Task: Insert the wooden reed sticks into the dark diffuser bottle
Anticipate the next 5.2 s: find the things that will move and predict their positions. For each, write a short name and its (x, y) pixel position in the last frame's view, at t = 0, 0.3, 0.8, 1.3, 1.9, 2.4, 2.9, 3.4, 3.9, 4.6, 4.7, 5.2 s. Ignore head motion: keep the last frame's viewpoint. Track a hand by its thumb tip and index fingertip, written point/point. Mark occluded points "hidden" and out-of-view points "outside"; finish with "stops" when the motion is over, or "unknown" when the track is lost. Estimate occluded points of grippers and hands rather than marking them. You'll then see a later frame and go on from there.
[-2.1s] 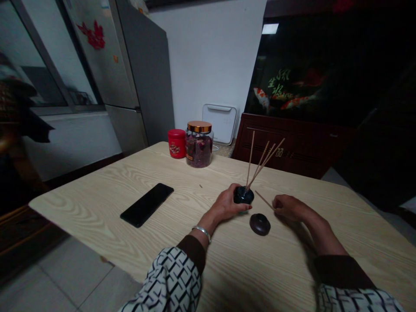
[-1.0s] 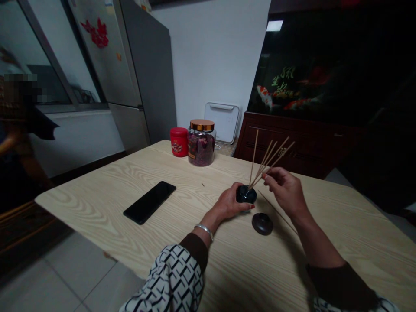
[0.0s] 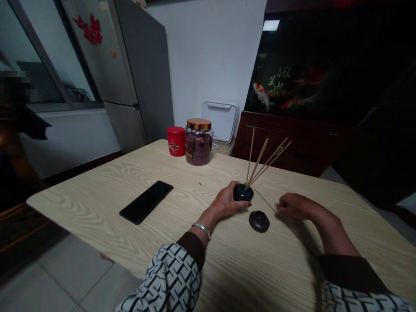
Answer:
dark glass diffuser bottle: (243, 195) (242, 195) (243, 195) (242, 195) (242, 190) (245, 182) (245, 182) (245, 182) (245, 182) (241, 191) (244, 194) (243, 195)
bunch of wooden reed sticks: hidden hidden hidden hidden (257, 150) (257, 150) (257, 150) (257, 150) (257, 150) (250, 155) (274, 147) (286, 207)
wooden reed stick: (276, 212) (275, 212) (304, 157) (272, 158) hidden hidden hidden hidden hidden hidden hidden hidden
left hand: (250, 206)/(243, 186) (251, 206)/(243, 186) (251, 206)/(243, 186) (250, 206)/(243, 187) (250, 206)/(237, 180) (237, 196)/(236, 186) (243, 138)/(241, 93) (231, 176)/(228, 131) (236, 176)/(233, 163) (249, 202)/(244, 180) (249, 202)/(243, 182) (250, 205)/(244, 185)
right hand: (281, 212)/(282, 213) (278, 215)/(279, 214) (300, 159)/(302, 160) (263, 169)/(265, 171) (244, 191)/(245, 182) (256, 189)/(259, 184) (404, 132)/(381, 80) (357, 175)/(339, 122) (269, 180)/(264, 173) (242, 173)/(239, 178) (263, 153)/(256, 161) (292, 213)/(294, 216)

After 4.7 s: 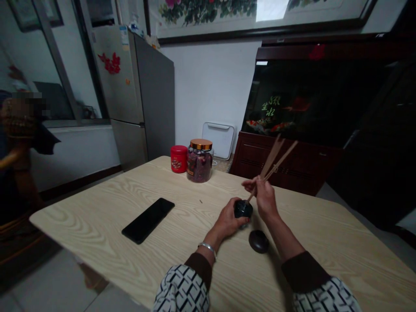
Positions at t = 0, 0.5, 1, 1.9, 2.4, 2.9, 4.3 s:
round dark bottle cap: (259, 241) (259, 241) (255, 227) (248, 201) (248, 201) (249, 204) (246, 204)
bunch of wooden reed sticks: (268, 169) (283, 225) (289, 237) stops
left hand: (248, 220)/(242, 199) (249, 223)/(243, 202) (250, 225)/(244, 204) (250, 229)/(246, 206) stops
right hand: (259, 174)/(253, 181) (289, 232)/(292, 235) unknown

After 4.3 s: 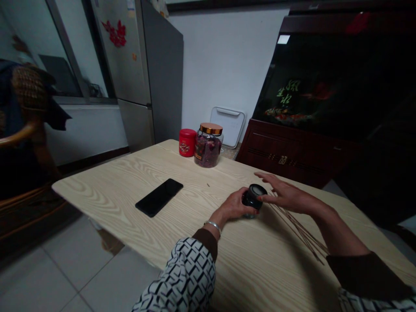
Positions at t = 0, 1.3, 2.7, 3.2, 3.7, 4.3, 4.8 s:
dark glass diffuser bottle: (252, 202) (281, 223) (254, 199) stops
round dark bottle cap: (257, 191) (285, 202) (257, 188) (257, 187) (258, 188) (256, 187) (275, 205)
left hand: (259, 214)/(255, 194) (280, 133)/(259, 169) (262, 212)/(256, 196) (260, 211)/(255, 195) stops
right hand: (259, 191)/(255, 175) (373, 148)/(341, 189) (247, 189)/(261, 189) (252, 192)/(256, 181) (258, 197)/(254, 184) (250, 196)/(253, 182) (271, 207)/(277, 197)

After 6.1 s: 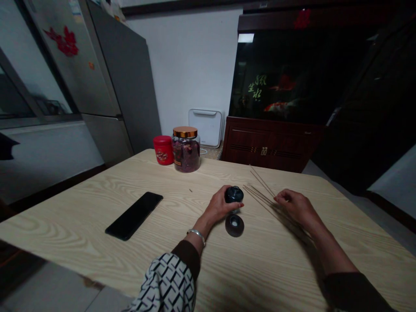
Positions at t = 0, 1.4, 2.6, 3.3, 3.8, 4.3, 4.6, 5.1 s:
wooden reed stick: (276, 198) (261, 152) (234, 161) stops
wooden reed stick: hidden hidden (257, 202) (264, 167) (263, 157) (243, 165) stops
right hand: (277, 197)/(278, 201) (250, 165)/(252, 166) (260, 205)/(258, 204) (265, 171)/(264, 173) (258, 163)/(259, 165) (240, 180)/(241, 182) (252, 190)/(252, 192) (263, 207)/(263, 206)

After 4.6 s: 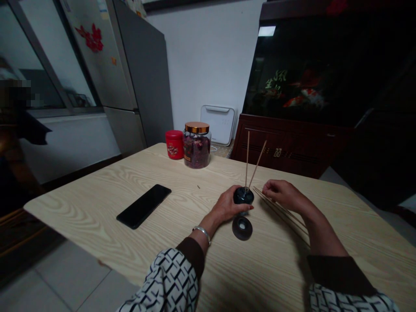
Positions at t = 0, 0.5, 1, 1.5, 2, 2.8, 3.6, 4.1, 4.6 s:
wooden reed stick: hidden (272, 209) (301, 161) (279, 157) (254, 159) stops
wooden reed stick: hidden hidden hidden hidden hidden (274, 202) (293, 159) (262, 162) (264, 162)
right hand: (263, 192)/(264, 195) (274, 212)/(273, 210) (301, 160)/(303, 161) (273, 164)/(275, 164) (268, 183)/(268, 185) (275, 204)/(275, 206) (291, 161)/(293, 162) (258, 174)/(259, 176) (286, 205)/(286, 205)

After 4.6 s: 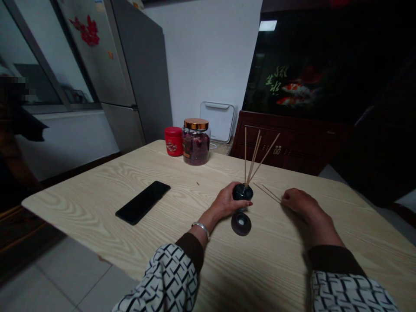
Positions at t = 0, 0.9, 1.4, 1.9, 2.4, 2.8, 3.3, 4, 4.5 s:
wooden reed stick: (283, 203) (298, 155) (276, 156) hidden hidden hidden hidden hidden hidden
wooden reed stick: hidden (281, 205) (281, 205) (281, 205) (278, 204) (278, 184) (293, 155) (255, 161) hidden
left hand: (252, 204)/(244, 187) (252, 205)/(245, 186) (252, 205)/(244, 186) (252, 205)/(244, 187) (253, 204)/(244, 187) (253, 205)/(245, 186) (253, 205)/(244, 186) (252, 204)/(245, 186) (249, 209)/(235, 177)
right hand: (286, 201)/(285, 202) (296, 156)/(301, 152) (270, 161)/(274, 158) (267, 183)/(267, 184) (279, 204)/(280, 204) (277, 180)/(279, 183) (290, 157)/(293, 155) (250, 174)/(252, 173) (242, 194)/(242, 186)

